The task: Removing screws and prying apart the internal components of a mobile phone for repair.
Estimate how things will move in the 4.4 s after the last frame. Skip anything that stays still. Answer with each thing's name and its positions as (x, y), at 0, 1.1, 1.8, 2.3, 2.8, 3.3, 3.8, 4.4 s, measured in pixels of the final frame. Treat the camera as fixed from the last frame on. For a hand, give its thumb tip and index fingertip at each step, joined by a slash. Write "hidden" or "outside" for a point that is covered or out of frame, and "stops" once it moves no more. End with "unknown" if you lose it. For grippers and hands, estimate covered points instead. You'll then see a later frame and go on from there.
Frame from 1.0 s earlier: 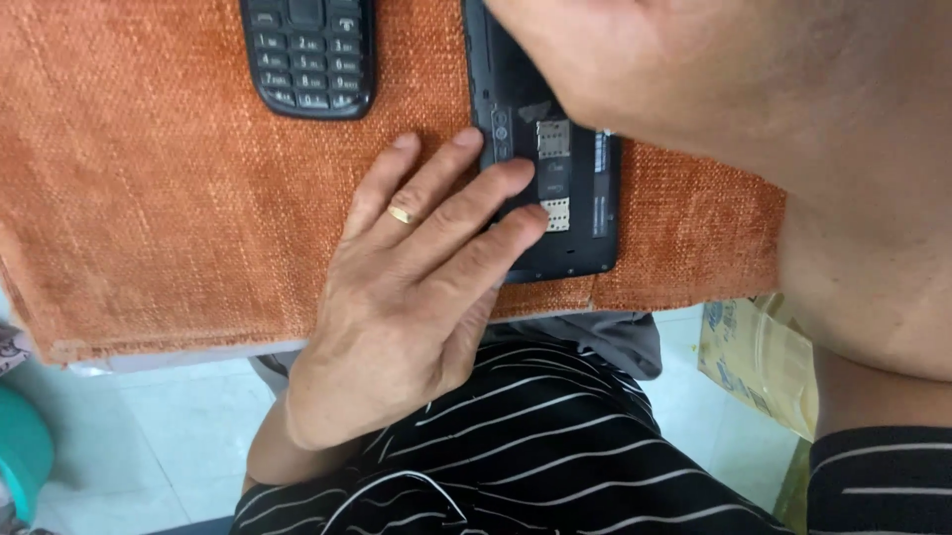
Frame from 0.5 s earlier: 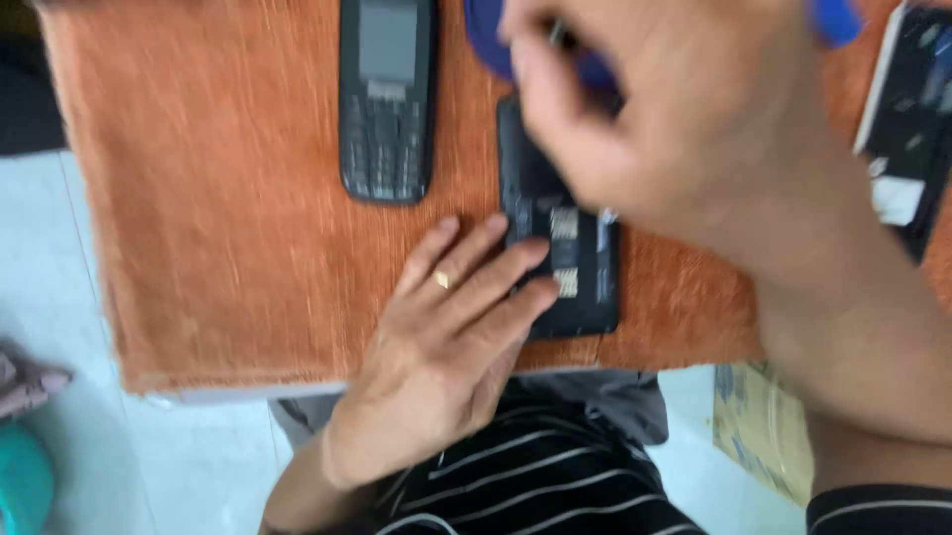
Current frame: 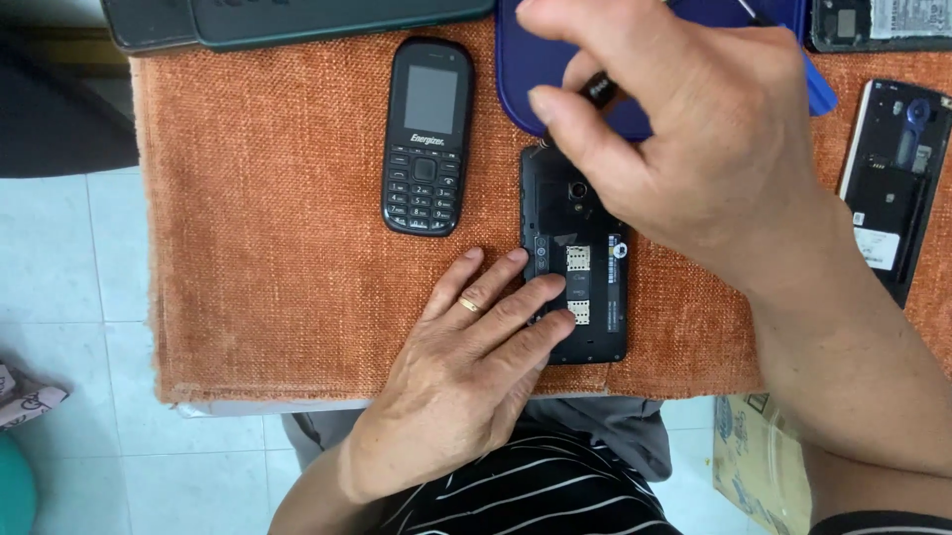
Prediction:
small black screwdriver: (597, 92) hidden hidden hidden (600, 164) (596, 103) stops
left hand: (551, 355)/(572, 321) (552, 358)/(574, 324) (550, 359)/(574, 325) (552, 361)/(571, 325) (589, 381)/(586, 309) stops
right hand: (549, 71)/(528, 27) (563, 87)/(516, 61) (561, 119)/(518, 72) (561, 80)/(527, 62) (564, 84)/(502, 52) (574, 85)/(532, 44) (545, 83)/(539, 41) (551, 85)/(540, 46)

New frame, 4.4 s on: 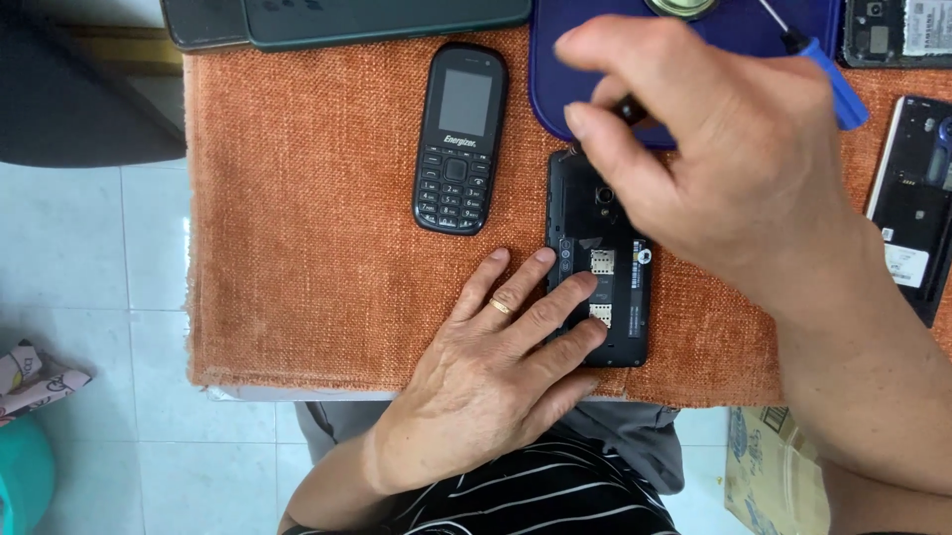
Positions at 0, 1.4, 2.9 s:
right hand: (581, 89)/(574, 51) (615, 107)/(560, 64) (600, 90)/(584, 40)

